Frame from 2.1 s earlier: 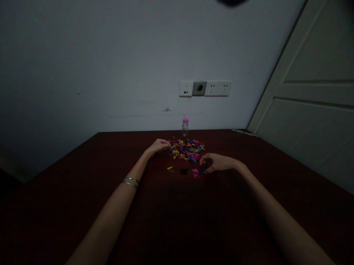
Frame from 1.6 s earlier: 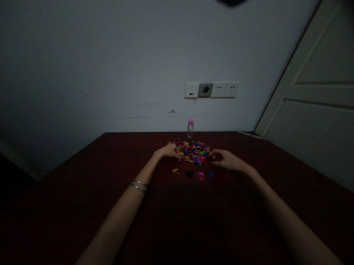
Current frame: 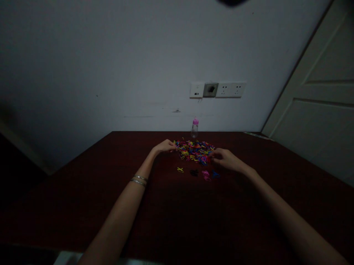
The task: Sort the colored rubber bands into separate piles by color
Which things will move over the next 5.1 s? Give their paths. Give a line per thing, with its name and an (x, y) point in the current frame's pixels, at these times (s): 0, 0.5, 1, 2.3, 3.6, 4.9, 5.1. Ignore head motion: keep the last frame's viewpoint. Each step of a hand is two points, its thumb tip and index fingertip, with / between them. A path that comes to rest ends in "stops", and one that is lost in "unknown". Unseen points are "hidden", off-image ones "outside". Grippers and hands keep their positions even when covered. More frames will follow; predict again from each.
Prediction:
yellow rubber band: hidden hidden (193, 155) (182, 161) hidden hidden hidden
pink rubber band: hidden hidden hidden hidden (184, 155) (206, 165) (207, 174)
left hand: (179, 149)/(177, 153) (171, 143)/(171, 148) (171, 144)/(171, 149) (171, 144)/(171, 149) (180, 157)/(181, 158) (204, 166)/(206, 167) (207, 175)/(208, 175)
right hand: (213, 160)/(209, 159) (199, 155)/(194, 155) (196, 157)/(192, 156) (186, 163)/(182, 162) (232, 147)/(230, 146) (230, 149)/(229, 148) (229, 148)/(228, 148)

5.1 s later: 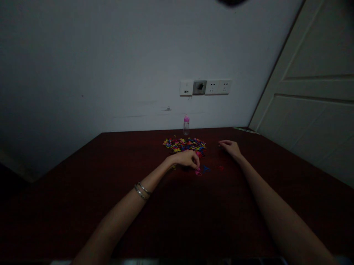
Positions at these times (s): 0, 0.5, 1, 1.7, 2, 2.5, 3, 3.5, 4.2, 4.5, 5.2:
red rubber band: hidden hidden hidden hidden (204, 150) (205, 150) (217, 159) (222, 168) hidden hidden hidden
left hand: (198, 170)/(199, 170) (185, 151)/(185, 151) (167, 142)/(168, 144) (168, 144)/(168, 148) (167, 144)/(168, 147) (168, 144)/(169, 147) (168, 144)/(169, 147) (167, 143)/(168, 146) (168, 155)/(172, 152) (170, 155)/(171, 154) (174, 154)/(175, 155)
right hand: (220, 143)/(219, 143) (220, 144)/(219, 144) (219, 147)/(217, 146) (210, 151)/(208, 151) (206, 151)/(205, 150) (207, 149)/(207, 150) (217, 156)/(218, 158) (220, 158)/(217, 158) (222, 155)/(220, 156) stops

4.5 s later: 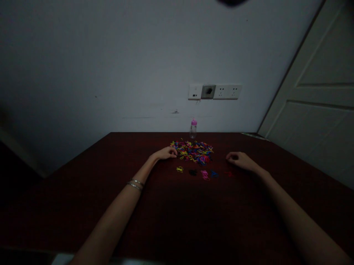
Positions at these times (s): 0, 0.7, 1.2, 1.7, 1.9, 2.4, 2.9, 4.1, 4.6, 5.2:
black rubber band: (177, 157) (183, 158) (193, 171) hidden hidden hidden hidden hidden hidden hidden
blue rubber band: hidden hidden hidden hidden hidden (203, 162) (204, 162) (214, 172) hidden hidden
left hand: (176, 158)/(177, 157) (181, 157)/(182, 158) (190, 170)/(192, 170) (172, 144)/(174, 145) (165, 142)/(167, 141) (166, 143)/(167, 143) (166, 144)/(168, 143) (165, 143)/(167, 141) (170, 145)/(171, 144) (174, 150)/(173, 149)
right hand: (230, 161)/(227, 161) (229, 161)/(227, 161) (229, 161)/(227, 160) (228, 161)/(226, 161) (227, 159)/(224, 158) (208, 163)/(204, 163) (208, 165)/(203, 164) (220, 173)/(213, 170) (229, 156)/(228, 156) (231, 157)/(230, 157)

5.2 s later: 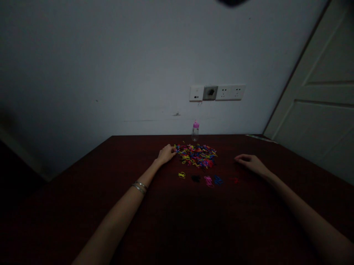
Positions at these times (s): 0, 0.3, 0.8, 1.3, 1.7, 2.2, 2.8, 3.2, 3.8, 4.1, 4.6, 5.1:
yellow rubber band: hidden (175, 149) (178, 146) (181, 170) hidden hidden hidden hidden hidden hidden hidden hidden
red rubber band: hidden hidden hidden hidden hidden hidden hidden hidden (213, 161) (216, 159) (233, 172) (233, 177)
left hand: (176, 153)/(175, 152) (175, 151)/(174, 151) (177, 144)/(177, 145) (181, 167)/(182, 168) (178, 160)/(178, 164) (165, 146)/(166, 150) stops
right hand: (236, 160)/(235, 160) (236, 160)/(234, 161) (235, 160)/(233, 161) (234, 161)/(233, 161) (233, 161)/(232, 161) (233, 160)/(231, 161) (217, 165)/(212, 161) (215, 165)/(210, 163) (214, 163)/(213, 165) (219, 159)/(218, 160) (234, 171)/(234, 172) (233, 161)/(232, 164)

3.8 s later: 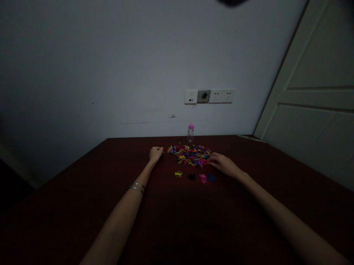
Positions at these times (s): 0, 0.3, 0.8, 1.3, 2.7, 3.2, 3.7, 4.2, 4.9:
red rubber band: (208, 161) (211, 159) (227, 171) (227, 176) hidden hidden hidden hidden hidden
yellow rubber band: hidden hidden hidden hidden (180, 161) (180, 164) (179, 169) hidden hidden
left hand: (162, 148)/(164, 153) (162, 149)/(164, 153) (162, 149)/(163, 153) (162, 147)/(164, 151) (177, 163)/(177, 164) (176, 165)/(178, 166) (179, 167)/(175, 167) (153, 141)/(155, 147) (150, 143)/(155, 147)
right hand: (209, 163)/(207, 164) (213, 158)/(212, 160) (227, 169)/(227, 171) (226, 160)/(226, 163) (226, 162)/(225, 164) (226, 163)/(225, 164) (226, 163)/(225, 164) (226, 164)/(224, 164) (215, 166)/(210, 163)

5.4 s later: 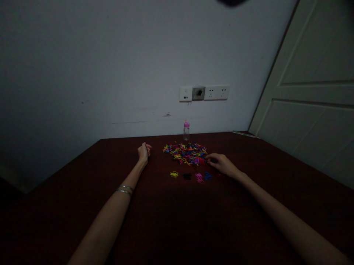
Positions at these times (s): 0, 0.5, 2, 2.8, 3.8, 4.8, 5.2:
dark rubber band: hidden hidden (172, 158) (170, 159) (171, 149) hidden hidden
left hand: (145, 143)/(150, 147) (147, 143)/(151, 148) (170, 161)/(172, 160) (169, 160)/(171, 162) (170, 151)/(171, 150) (159, 147)/(161, 147) (159, 147)/(161, 147)
right hand: (210, 162)/(205, 159) (209, 153)/(208, 148) (223, 151)/(220, 150) (225, 151)/(222, 151) (223, 152)/(221, 152) (216, 156)/(214, 155) (208, 154)/(207, 153)

